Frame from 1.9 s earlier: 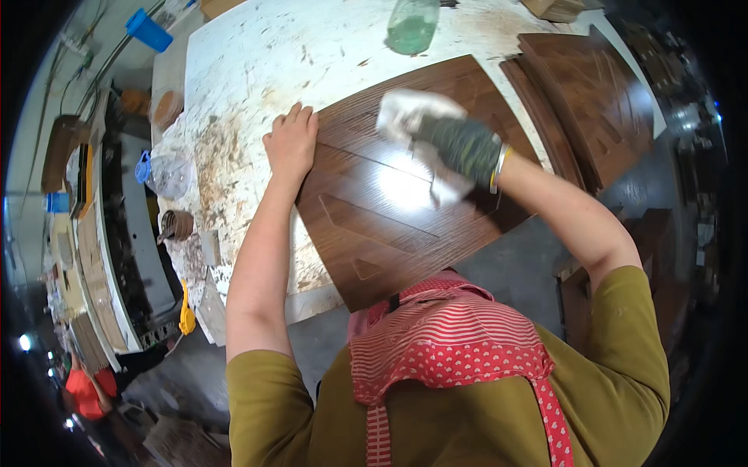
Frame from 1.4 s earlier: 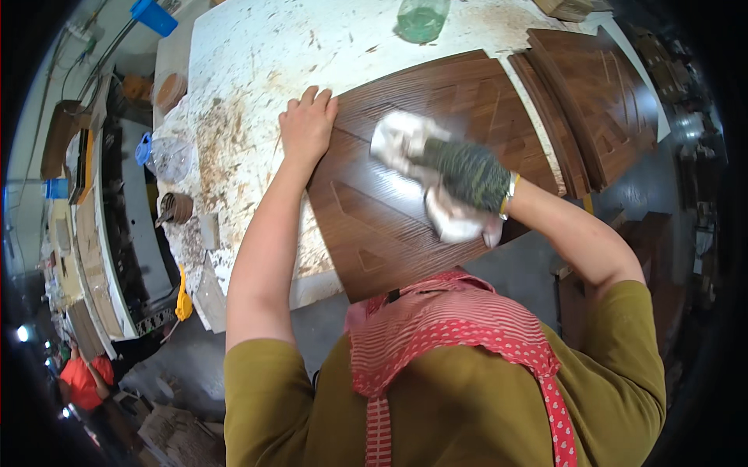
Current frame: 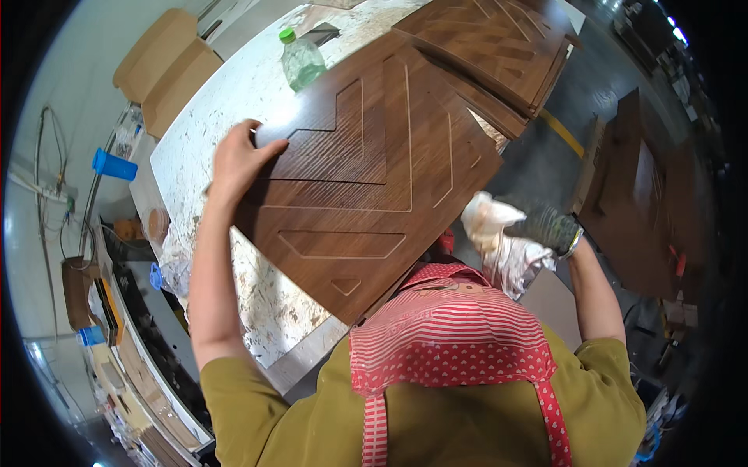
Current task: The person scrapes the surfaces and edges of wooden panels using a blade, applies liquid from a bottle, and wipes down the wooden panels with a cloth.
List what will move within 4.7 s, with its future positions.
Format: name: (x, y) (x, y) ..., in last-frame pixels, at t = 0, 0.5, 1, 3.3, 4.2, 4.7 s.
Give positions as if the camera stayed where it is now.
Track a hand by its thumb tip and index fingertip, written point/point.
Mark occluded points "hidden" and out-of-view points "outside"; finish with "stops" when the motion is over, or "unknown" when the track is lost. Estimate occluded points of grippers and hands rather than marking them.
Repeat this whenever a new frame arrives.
white stained cloth: (497, 239) (523, 91) (471, 116) (519, 236) (608, 77) outside
brown wooden panel with chevron grooves: (368, 175) (410, 192) (366, 210) (444, 140) (519, 30) (494, 37)
left hand: (286, 142)/(260, 127) (292, 82)/(258, 46) (302, 88)/(268, 61) (290, 77)/(272, 94) (434, 1)/outside (439, 11)/(419, 5)
right hand: (503, 232)/(492, 200) (532, 109)/(533, 76) (512, 143)/(495, 105) (519, 216)/(503, 208) (611, 58)/(600, 48) (487, 14)/(479, 8)

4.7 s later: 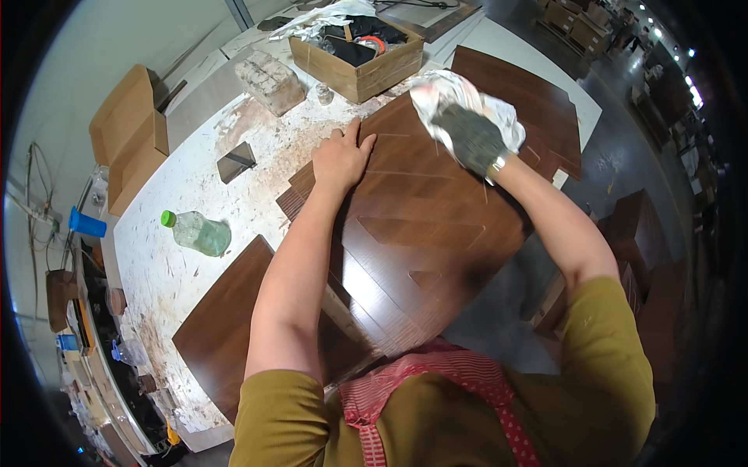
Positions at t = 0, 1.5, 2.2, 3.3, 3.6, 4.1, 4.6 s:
white stained cloth: (458, 103) (500, 133) (498, 133) (439, 124) (320, 182) (375, 266) (500, 279)
brown wooden panel with chevron grooves: (415, 216) (446, 197) (447, 203) (418, 217) (426, 214) stops
left hand: (373, 137)/(354, 120) (439, 130)/(416, 106) (432, 130)/(412, 108) (349, 139)/(341, 151) (282, 155)/(289, 150) (306, 115)/(318, 117) (345, 140)/(333, 151)
right hand: (446, 139)/(440, 123) (520, 126)/(517, 103) (519, 127)/(514, 103) (445, 114)/(435, 98) (374, 200)/(353, 187) (425, 278)/(403, 280) (539, 258)/(521, 257)

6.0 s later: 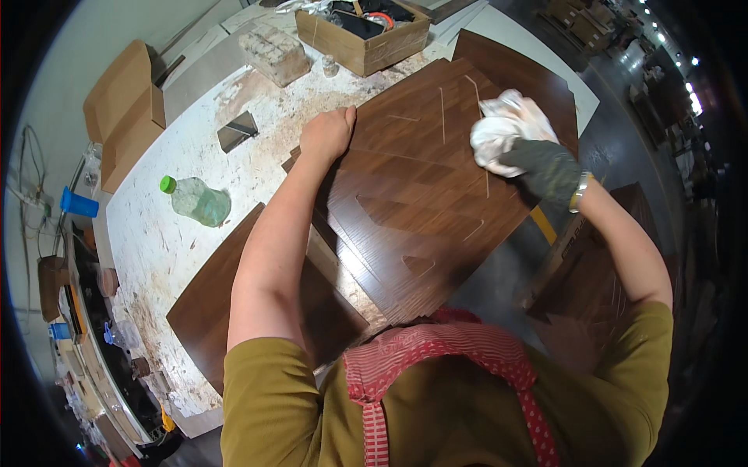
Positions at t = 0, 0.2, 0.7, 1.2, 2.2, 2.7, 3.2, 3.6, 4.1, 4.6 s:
white stained cloth: (505, 131) (561, 154) (326, 256) (319, 285) (329, 279) (309, 272) (517, 228) (528, 138) (467, 139) (447, 63)
clear plastic bottle with green cap: (199, 201) (199, 201) (199, 201) (199, 201) (226, 266) (237, 233) (206, 163) (201, 169) stops
left hand: (352, 106)/(343, 121) (344, 109)/(338, 109) (295, 213)/(315, 196) (199, 206)/(174, 196) (220, 270)/(228, 248) (233, 240)/(224, 213) (207, 167)/(197, 161) (285, 154)/(280, 134) (360, 114)/(349, 113) (371, 108)/(364, 109)
right hand: (509, 155)/(500, 131) (575, 153)/(562, 131) (337, 261)/(330, 227) (333, 275)/(318, 248) (342, 289)/(322, 242) (333, 272)/(307, 245) (564, 228)/(530, 202) (537, 128)/(536, 114) (466, 158)/(461, 154) (455, 82)/(452, 80)

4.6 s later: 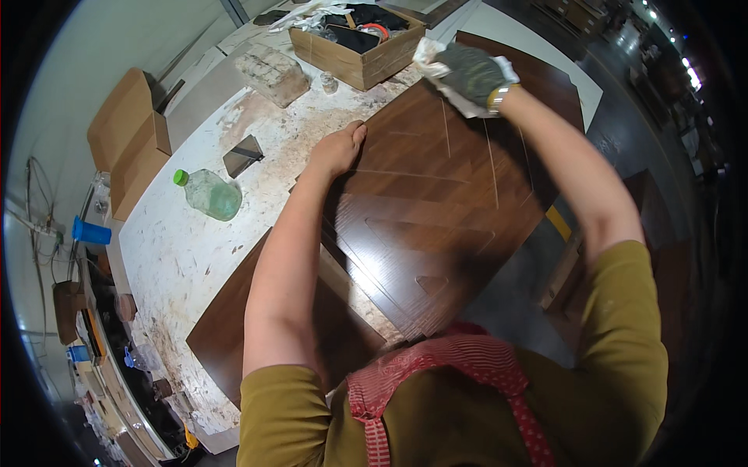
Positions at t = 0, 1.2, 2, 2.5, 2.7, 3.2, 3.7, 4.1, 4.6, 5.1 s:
white stained cloth: (444, 70) (429, 98) (426, 83) (405, 93) (343, 144) (489, 69) (461, 114) (503, 143) (463, 275) (487, 241)
left hand: (372, 124)/(366, 125) (308, 111)/(302, 103) (299, 114)/(293, 106) (305, 161)/(315, 171) (297, 164)/(308, 169) (297, 164)/(300, 164) unknown
right hand: (454, 89)/(451, 88) (385, 104)/(391, 98) (420, 92)/(413, 81) (391, 123)/(379, 114) (346, 162)/(334, 154) (488, 64)/(489, 63) (469, 124)/(470, 120) (514, 160)/(504, 147) (484, 286)/(470, 268) (503, 241)/(494, 236)

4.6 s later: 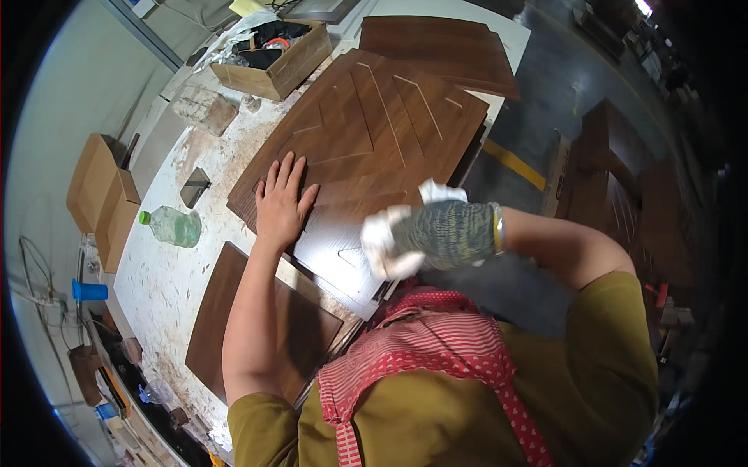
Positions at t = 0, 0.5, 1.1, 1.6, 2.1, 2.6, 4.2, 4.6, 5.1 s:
white stained cloth: (392, 239) (409, 201) (387, 165) (354, 124) (390, 135) (358, 158) (204, 359) (225, 374) (218, 384)
left hand: (316, 190)/(301, 161) (307, 192)/(295, 166) (259, 200)/(252, 181) (263, 197)/(256, 180) (258, 200)/(254, 185) (193, 349)/(201, 341) (268, 415)/(260, 408) (290, 414)/(281, 406) (218, 435)/(221, 426)
right hand: (415, 245)/(400, 232) (423, 196)/(418, 195) (390, 170)/(399, 165) (363, 130)/(363, 125) (375, 141)/(365, 133) (361, 135)/(346, 117) (231, 374)/(218, 380) (222, 378)/(215, 382) (243, 397)/(232, 404)

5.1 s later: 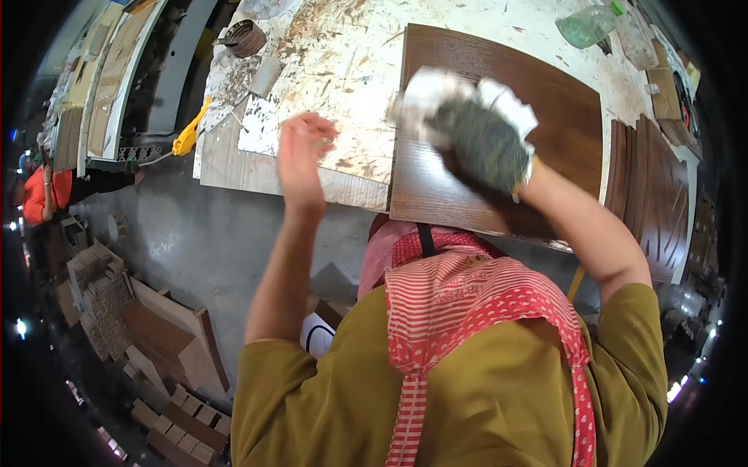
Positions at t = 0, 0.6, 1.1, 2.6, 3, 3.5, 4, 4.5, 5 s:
white stained cloth: (444, 99) (433, 188) (518, 130) (593, 129) (590, 117) (583, 108) (593, 165) (595, 176) (594, 172)
clear plastic bottle with green cap: (587, 26) (587, 26) (587, 26) (587, 26) (587, 26) (587, 26) (587, 26) (593, 99) (593, 144)
left hand: (309, 123)/(326, 119) (389, 75)/(393, 71) (392, 203)/(372, 213) (443, 84)/(443, 52) (428, 84)/(431, 53) (426, 83)/(430, 52) (569, 35)/outside (563, 82)/(586, 73) (560, 115)/(584, 124)
right hand: (440, 147)/(412, 130) (453, 204)/(440, 193) (518, 184)/(520, 148) (574, 150)/(587, 126) (574, 135)/(578, 118) (565, 131)/(573, 109) (609, 174)/(594, 151) (618, 183)/(600, 157) (614, 186)/(590, 153)

